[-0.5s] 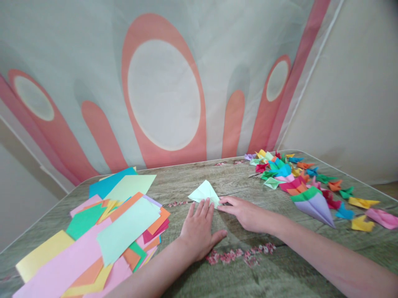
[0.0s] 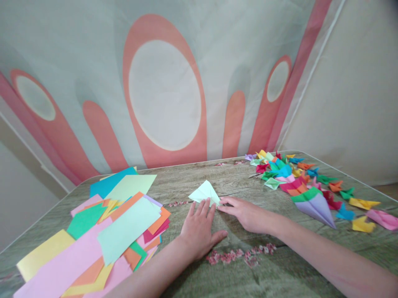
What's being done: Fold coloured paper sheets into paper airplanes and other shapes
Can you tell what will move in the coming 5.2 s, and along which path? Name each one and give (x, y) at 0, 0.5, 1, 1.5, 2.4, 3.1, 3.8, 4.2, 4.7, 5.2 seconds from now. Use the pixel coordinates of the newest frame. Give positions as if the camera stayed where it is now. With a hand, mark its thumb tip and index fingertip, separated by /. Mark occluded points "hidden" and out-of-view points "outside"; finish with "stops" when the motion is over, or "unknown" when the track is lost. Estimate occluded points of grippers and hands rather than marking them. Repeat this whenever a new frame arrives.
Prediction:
left hand: (227, 232)/(217, 206) (227, 233)/(217, 206) (227, 233)/(218, 207) (226, 234)/(219, 207) (220, 232)/(215, 205) (222, 231)/(219, 208) (221, 232)/(217, 208) (221, 233)/(217, 208) stops
right hand: (237, 217)/(216, 209) (240, 218)/(217, 205) (239, 216)/(217, 205) (237, 215)/(217, 208) (232, 217)/(217, 211) (240, 213)/(221, 209) (235, 217)/(217, 212) (235, 218)/(217, 213) (241, 210)/(219, 207) (231, 217)/(215, 211)

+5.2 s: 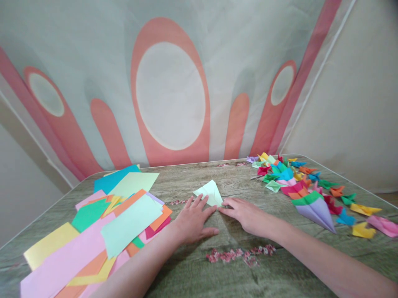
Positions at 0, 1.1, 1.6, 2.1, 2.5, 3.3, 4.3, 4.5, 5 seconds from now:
left hand: (219, 233)/(218, 207) (210, 213)/(210, 199) (212, 214)/(213, 214) (213, 214)/(218, 213) (213, 211)/(214, 208) (212, 202)/(211, 207) (213, 204)/(217, 201) (214, 206)/(217, 201) (215, 208)/(217, 204)
right hand: (232, 217)/(216, 210) (228, 216)/(216, 211) (227, 212)/(220, 211) (225, 207)/(220, 206) (227, 206)/(222, 208) (224, 199)/(226, 203) (223, 200)/(227, 204) (224, 199)/(226, 202) (223, 201)/(220, 199)

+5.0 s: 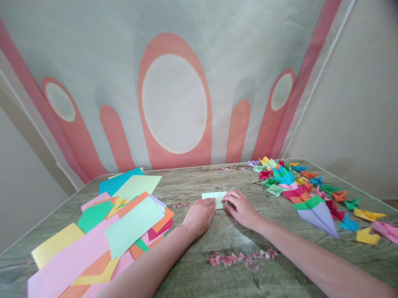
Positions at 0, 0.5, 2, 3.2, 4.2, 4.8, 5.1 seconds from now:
left hand: (217, 211)/(219, 207) (222, 219)/(223, 207) unknown
right hand: (225, 204)/(222, 202) (233, 205)/(222, 203) (231, 212)/(221, 209) stops

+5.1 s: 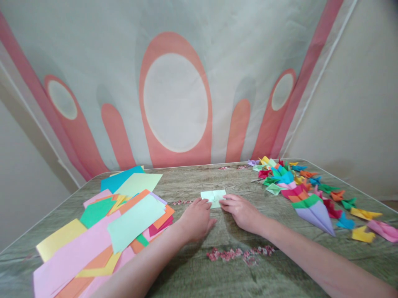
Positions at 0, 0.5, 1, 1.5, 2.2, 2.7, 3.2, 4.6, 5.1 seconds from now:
left hand: (218, 220)/(214, 210) (219, 212)/(220, 199) (217, 215)/(220, 206) (212, 216)/(211, 218) (215, 212)/(215, 214) (214, 209)/(214, 211) (213, 214)/(214, 215) unknown
right hand: (228, 210)/(219, 209) (227, 211)/(219, 209) (224, 215)/(220, 216) (222, 221)/(217, 218) (223, 211)/(221, 213) (222, 207)/(222, 209) (222, 206)/(223, 207) (222, 208)/(221, 205) (219, 206)/(222, 209)

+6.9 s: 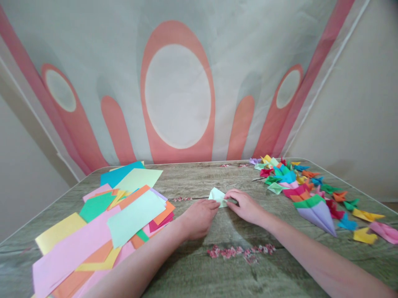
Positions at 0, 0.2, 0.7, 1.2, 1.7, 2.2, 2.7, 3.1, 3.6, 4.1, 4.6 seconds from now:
left hand: (214, 220)/(222, 211) (214, 220)/(223, 210) (217, 217)/(223, 211) (216, 216)/(223, 214) (216, 211)/(219, 203) (217, 210)/(218, 212) (217, 205)/(216, 210) (215, 205)/(216, 207) (214, 212)/(221, 209) stops
right hand: (229, 203)/(224, 201) (230, 205)/(222, 207) (238, 212)/(224, 212) (228, 207)/(223, 206) (225, 206)/(223, 204) (225, 210)/(223, 209) (223, 204)/(225, 207) (223, 204)/(226, 205) (225, 204)/(224, 203) (227, 212)/(224, 208) (236, 217)/(233, 210)

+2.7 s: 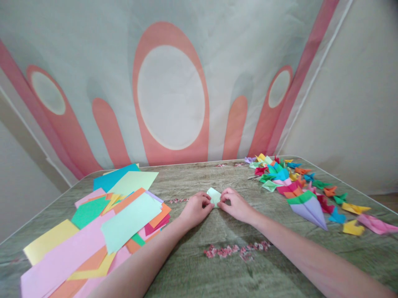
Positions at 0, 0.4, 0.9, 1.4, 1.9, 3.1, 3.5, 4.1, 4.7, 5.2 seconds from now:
left hand: (213, 205)/(212, 210) (211, 205)/(212, 207) (210, 213)/(217, 209) (212, 213)/(216, 208) (210, 213)/(216, 208) (204, 212)/(213, 208) (205, 208)/(205, 209) (207, 210)/(205, 212) (210, 211)/(212, 212) (212, 212)/(214, 214)
right hand: (219, 204)/(221, 207) (219, 204)/(222, 205) (221, 204)/(220, 203) (223, 212)/(220, 208) (231, 216)/(229, 210) (222, 213)/(218, 209) (222, 213)/(219, 210) (220, 210)/(215, 206) (221, 208)/(214, 207) (217, 206)/(215, 205)

